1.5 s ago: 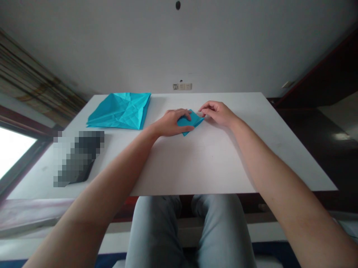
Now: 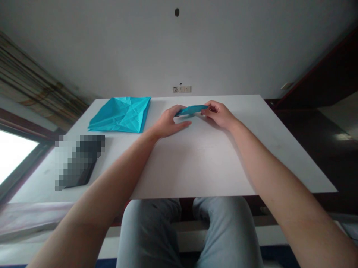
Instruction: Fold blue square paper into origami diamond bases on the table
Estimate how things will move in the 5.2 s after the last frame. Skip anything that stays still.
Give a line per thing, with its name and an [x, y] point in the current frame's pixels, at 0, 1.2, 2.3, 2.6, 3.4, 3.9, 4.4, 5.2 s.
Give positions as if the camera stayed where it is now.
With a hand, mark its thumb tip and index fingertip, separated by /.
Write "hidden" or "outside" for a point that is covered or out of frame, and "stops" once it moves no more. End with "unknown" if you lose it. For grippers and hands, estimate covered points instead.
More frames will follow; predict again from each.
folded blue origami paper: [192, 110] [193, 105] [195, 102] [196, 104] [193, 124] [195, 130] [191, 133] [190, 134]
left hand: [190, 123]/[188, 113] [185, 110]/[179, 102] [191, 120]/[187, 112] [189, 118]/[186, 113] [186, 122]/[187, 118] [190, 128]/[194, 117] [185, 124]/[192, 121] [193, 133]/[190, 121]
right hand: [198, 111]/[203, 112] [196, 112]/[203, 110] [201, 101]/[201, 100] [203, 98]/[206, 104] [201, 110]/[206, 103] [200, 120]/[200, 101] [197, 118]/[200, 125] [194, 130]/[202, 126]

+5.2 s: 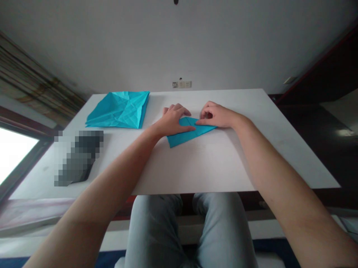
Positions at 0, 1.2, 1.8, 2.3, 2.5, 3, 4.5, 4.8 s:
folded blue origami paper: [190, 130] [195, 118] [193, 120] [197, 121] [197, 123] [198, 119] [206, 105] [203, 104]
left hand: [193, 129]/[190, 117] [186, 125]/[190, 121] [186, 119]/[178, 102] [192, 118]/[191, 119] [190, 121]/[187, 115] [189, 115]/[184, 114] [190, 101]/[190, 98] [187, 96]/[188, 95]
right hand: [195, 125]/[202, 122] [196, 120]/[196, 111] [193, 128]/[192, 105] [192, 123]/[194, 101] [194, 115]/[200, 113] [194, 111]/[203, 112] unknown

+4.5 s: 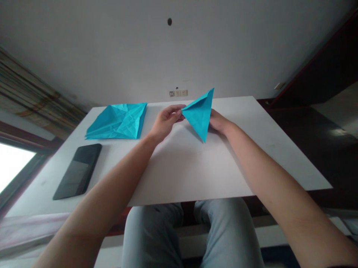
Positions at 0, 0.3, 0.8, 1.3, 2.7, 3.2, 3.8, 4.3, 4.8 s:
folded blue origami paper: [200, 114] [197, 113] [194, 104] [187, 115] [187, 118] [189, 113] [182, 119] [184, 126] [185, 126]
left hand: [185, 111]/[185, 108] [182, 108]/[183, 105] [180, 114]/[182, 109] [185, 118]/[183, 104] [179, 110]/[178, 112] [189, 127]/[183, 109] [181, 119]/[177, 114] [181, 125]/[182, 122] [181, 125]/[183, 122]

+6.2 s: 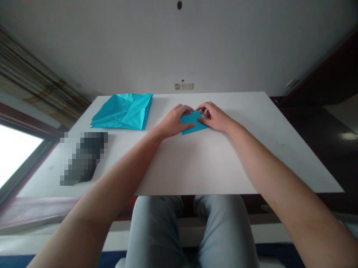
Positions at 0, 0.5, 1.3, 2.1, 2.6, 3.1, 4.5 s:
folded blue origami paper: [194, 122] [192, 122] [197, 124] [198, 124] [197, 124] [193, 131] [197, 127]
left hand: [192, 126]/[193, 113] [193, 124]/[184, 111] [188, 124]/[194, 124] [200, 135]/[194, 121] [194, 123]/[190, 112] [187, 123]/[192, 122] [196, 133]/[196, 114]
right hand: [199, 120]/[196, 113] [198, 119]/[193, 117] [200, 119]/[197, 116] [199, 120]/[200, 113] [197, 122]/[200, 113] [196, 124]/[198, 124] [197, 128]/[198, 116]

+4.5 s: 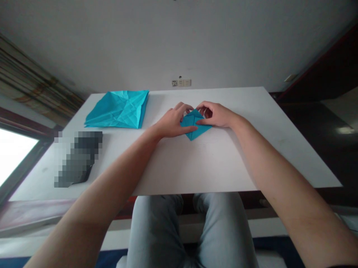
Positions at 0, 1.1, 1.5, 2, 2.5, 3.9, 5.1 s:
folded blue origami paper: [195, 124] [192, 124] [191, 124] [194, 120] [195, 114] [192, 118] [195, 118]
left hand: [194, 130]/[193, 111] [187, 132]/[189, 123] [186, 128]/[186, 122] [188, 116]/[183, 113] [185, 113]/[182, 111] [192, 120]/[195, 100] [191, 128]/[201, 118]
right hand: [195, 125]/[195, 113] [195, 133]/[201, 125] [195, 135]/[198, 126] [194, 124]/[195, 117] [198, 115]/[198, 113] [193, 116]/[192, 105] [202, 111]/[200, 106]

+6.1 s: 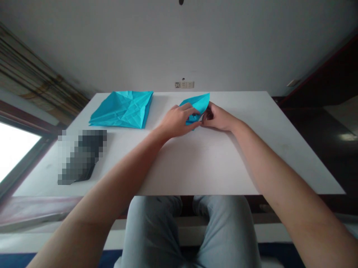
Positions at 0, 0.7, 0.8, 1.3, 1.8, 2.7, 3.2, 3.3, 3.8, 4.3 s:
folded blue origami paper: [196, 108] [199, 113] [199, 114] [194, 112] [194, 113] [194, 118] [194, 119] [194, 120] [196, 126] [197, 129]
left hand: [198, 123]/[198, 116] [197, 124]/[200, 120] [197, 125]/[198, 122] [192, 119]/[189, 111] [188, 117]/[185, 111] [197, 128]/[193, 109] [198, 127]/[193, 109] [198, 128]/[192, 109] [198, 144]/[198, 114] [199, 146]/[200, 117]
right hand: [197, 125]/[197, 110] [198, 111]/[206, 109] [199, 109]/[207, 111] [200, 113]/[205, 115] [201, 108]/[197, 106] [197, 127]/[193, 114] [197, 141]/[191, 111] [196, 142]/[190, 111] [197, 114]/[195, 114] [201, 117]/[194, 110]

